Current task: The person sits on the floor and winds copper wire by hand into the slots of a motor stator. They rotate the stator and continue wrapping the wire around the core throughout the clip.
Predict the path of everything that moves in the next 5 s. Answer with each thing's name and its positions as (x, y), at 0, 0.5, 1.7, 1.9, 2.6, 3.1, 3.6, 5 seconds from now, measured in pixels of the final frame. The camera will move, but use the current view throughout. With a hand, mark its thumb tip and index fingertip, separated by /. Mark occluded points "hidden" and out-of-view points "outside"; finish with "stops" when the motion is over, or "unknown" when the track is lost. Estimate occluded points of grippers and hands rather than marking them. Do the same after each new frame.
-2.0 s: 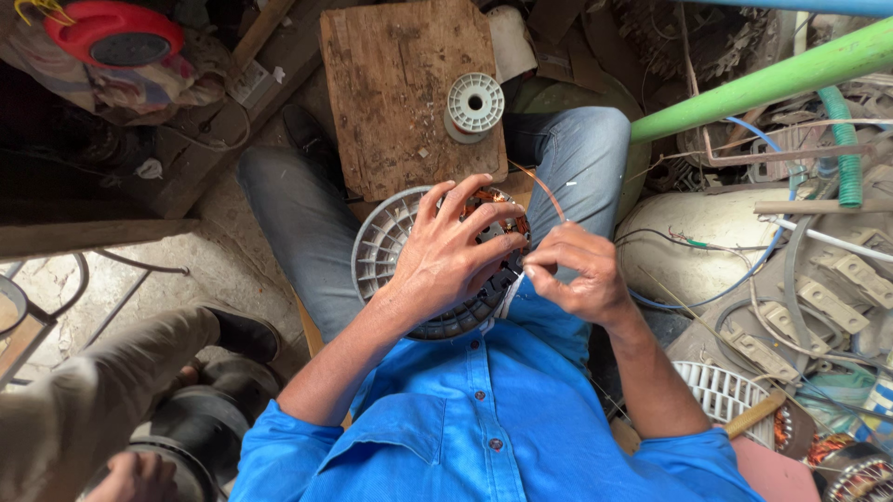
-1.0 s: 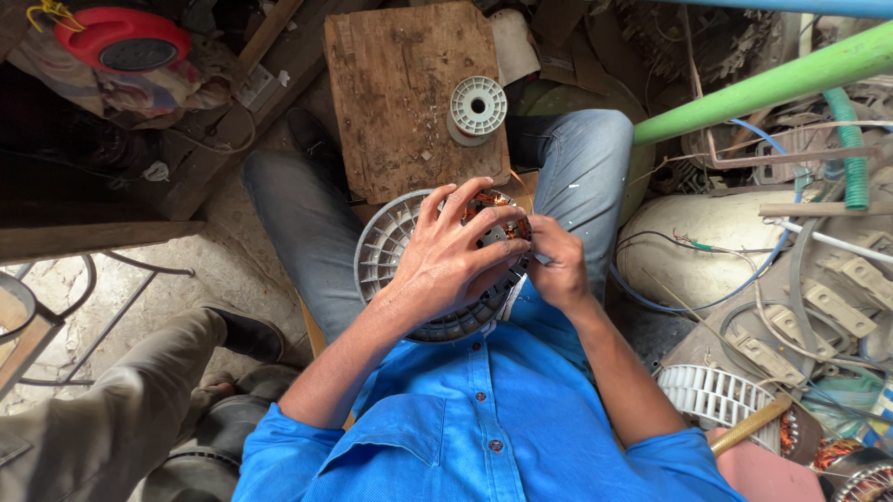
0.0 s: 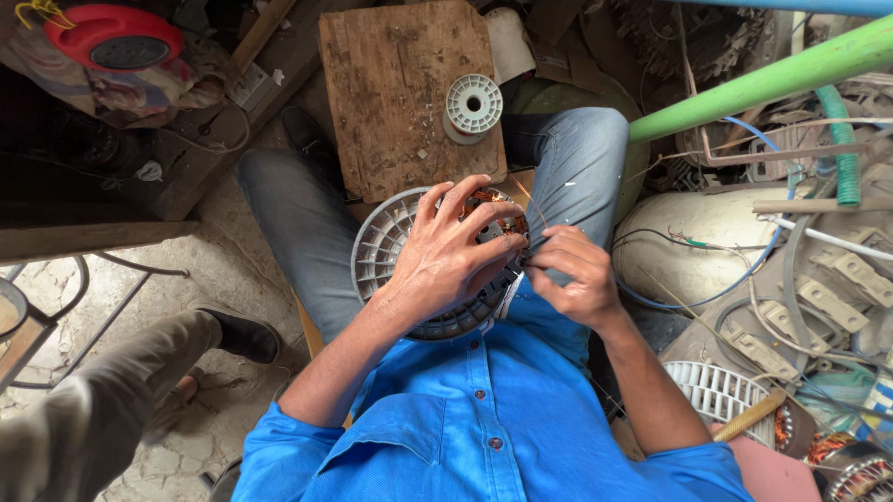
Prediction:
thin copper wire strand: (537, 209) (550, 210) (539, 199) (522, 241) (481, 153) (462, 93) (644, 88) (555, 185)
right hand: (532, 271)/(533, 265) (536, 267)/(538, 263) (516, 254)/(528, 245) (522, 240)/(534, 228) (482, 161)/(476, 133) (471, 73)/(454, 50) (650, 120)/(671, 98) (523, 270)/(525, 264)

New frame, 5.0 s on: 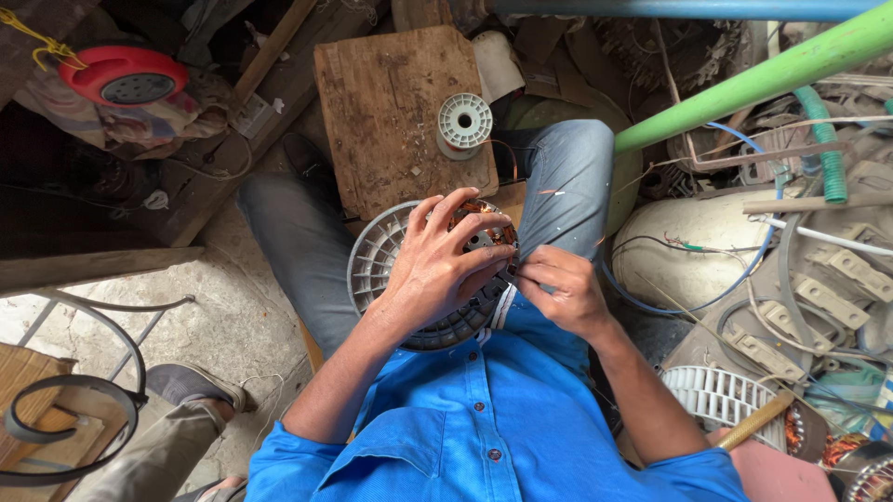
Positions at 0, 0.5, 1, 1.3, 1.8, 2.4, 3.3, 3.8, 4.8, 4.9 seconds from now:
thin copper wire strand: (546, 195) (539, 185) (534, 175) (538, 180) (526, 245) (527, 187) (527, 211) (541, 245) (525, 237) (525, 249)
right hand: (520, 280)/(521, 274) (524, 278)/(525, 271) (525, 240)/(528, 232) (533, 246)/(530, 236) (522, 277)/(520, 271) (519, 260)/(523, 253) (517, 251)/(512, 240) (533, 283)/(530, 276) (524, 246)/(520, 236) (517, 251)/(512, 241)

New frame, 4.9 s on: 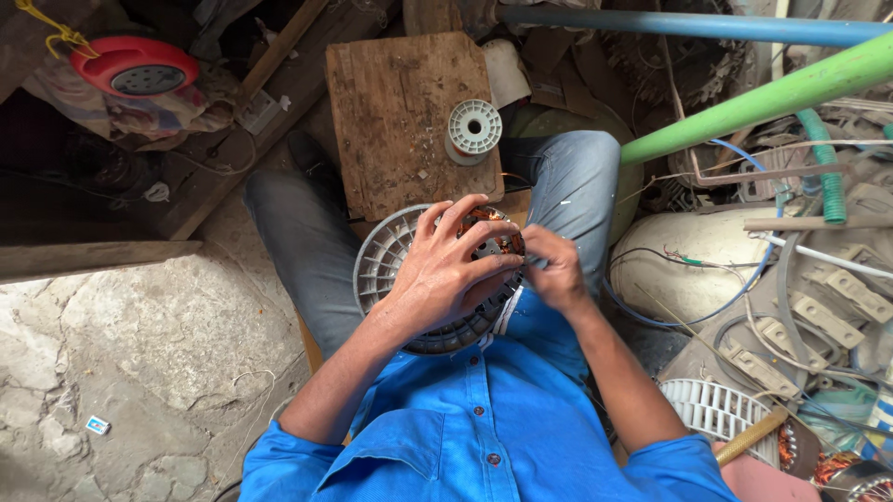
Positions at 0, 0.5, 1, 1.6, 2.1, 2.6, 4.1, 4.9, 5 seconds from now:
thin copper wire strand: (527, 257) (552, 239) (560, 240) (530, 275) (557, 235) (514, 191) stops
left hand: (504, 283)/(518, 263) (504, 280)/(520, 264) (507, 278)/(518, 260) (504, 277)/(516, 259) (507, 277)/(518, 259) (517, 297)/(511, 248) (504, 289)/(518, 245) (490, 303)/(491, 230) (488, 310)/(477, 234)
right hand: (519, 258)/(515, 248) (534, 291)/(533, 282) (537, 287)/(535, 281) (531, 285)/(531, 288) (526, 279)/(527, 272) (528, 245)/(534, 238) (517, 219)/(517, 216) (516, 227)/(514, 218) (517, 228)/(516, 219)

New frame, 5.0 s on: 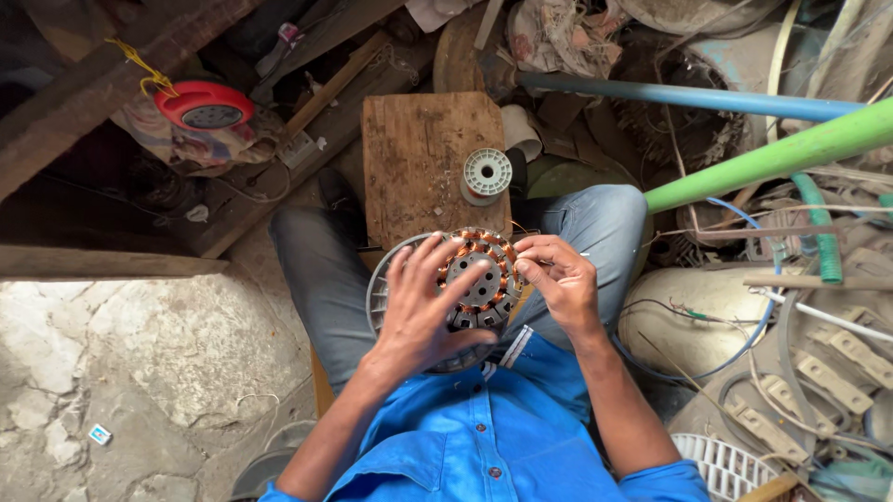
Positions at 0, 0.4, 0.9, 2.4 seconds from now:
left hand: (489, 339)/(482, 265) (396, 257)/(397, 242) (407, 245)/(409, 231) (521, 314)/(525, 265)
right hand: (522, 265)/(521, 257) (530, 264)/(527, 253) (535, 274)/(535, 264) (531, 247)/(528, 245)

